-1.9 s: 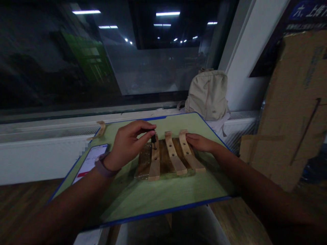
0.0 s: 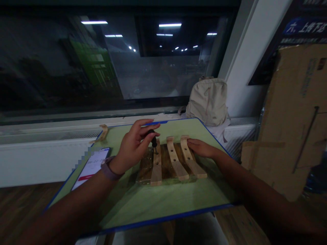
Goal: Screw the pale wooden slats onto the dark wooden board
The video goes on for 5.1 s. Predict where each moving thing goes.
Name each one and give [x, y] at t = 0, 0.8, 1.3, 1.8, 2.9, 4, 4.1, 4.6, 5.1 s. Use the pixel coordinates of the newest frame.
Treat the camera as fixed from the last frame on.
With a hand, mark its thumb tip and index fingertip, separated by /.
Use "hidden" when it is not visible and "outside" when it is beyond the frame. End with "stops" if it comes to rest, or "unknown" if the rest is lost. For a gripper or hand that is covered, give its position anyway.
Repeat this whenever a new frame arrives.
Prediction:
left hand: [155, 135]/[154, 123] [156, 138]/[159, 130] [155, 136]/[159, 132] [157, 138]/[159, 135] [155, 136]/[157, 133] [155, 136]/[161, 132] stops

